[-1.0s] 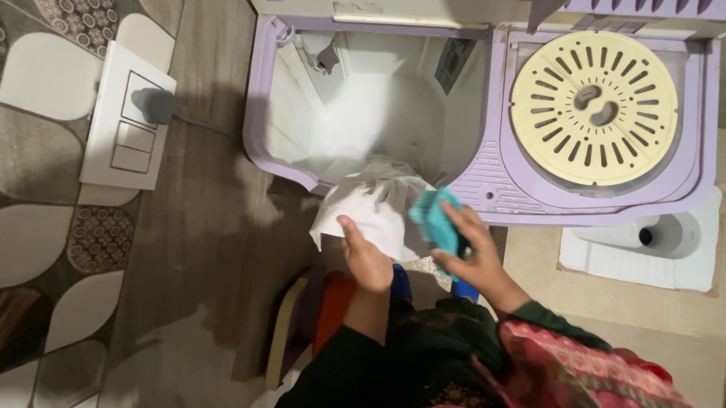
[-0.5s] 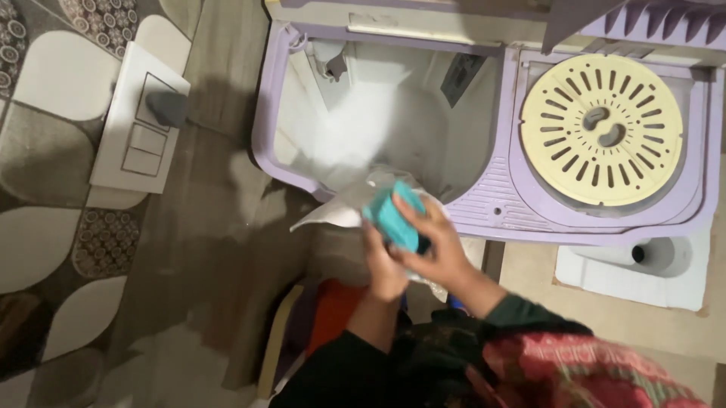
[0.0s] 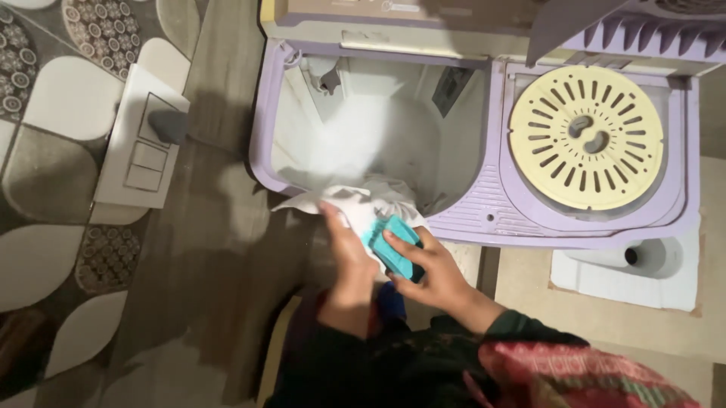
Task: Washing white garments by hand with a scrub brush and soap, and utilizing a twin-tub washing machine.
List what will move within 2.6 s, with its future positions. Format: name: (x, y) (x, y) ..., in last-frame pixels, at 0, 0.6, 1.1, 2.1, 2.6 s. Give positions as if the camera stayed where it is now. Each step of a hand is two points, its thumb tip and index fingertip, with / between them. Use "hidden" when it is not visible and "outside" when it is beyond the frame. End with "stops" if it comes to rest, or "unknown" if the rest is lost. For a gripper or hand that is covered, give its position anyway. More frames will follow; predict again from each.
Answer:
white garment: (361, 210) (360, 209) (380, 225) (374, 206) (361, 215)
teal scrub brush: (394, 246) (398, 252) (467, 267) (374, 243) (379, 208)
left hand: (331, 213)/(371, 197) (327, 219)/(363, 196) (354, 241)/(369, 221) (321, 209)/(356, 196) (344, 221)/(368, 201)
right hand: (395, 279)/(386, 234) (402, 286)/(390, 238) (464, 298)/(461, 250) (381, 281)/(365, 230) (379, 224)/(379, 179)

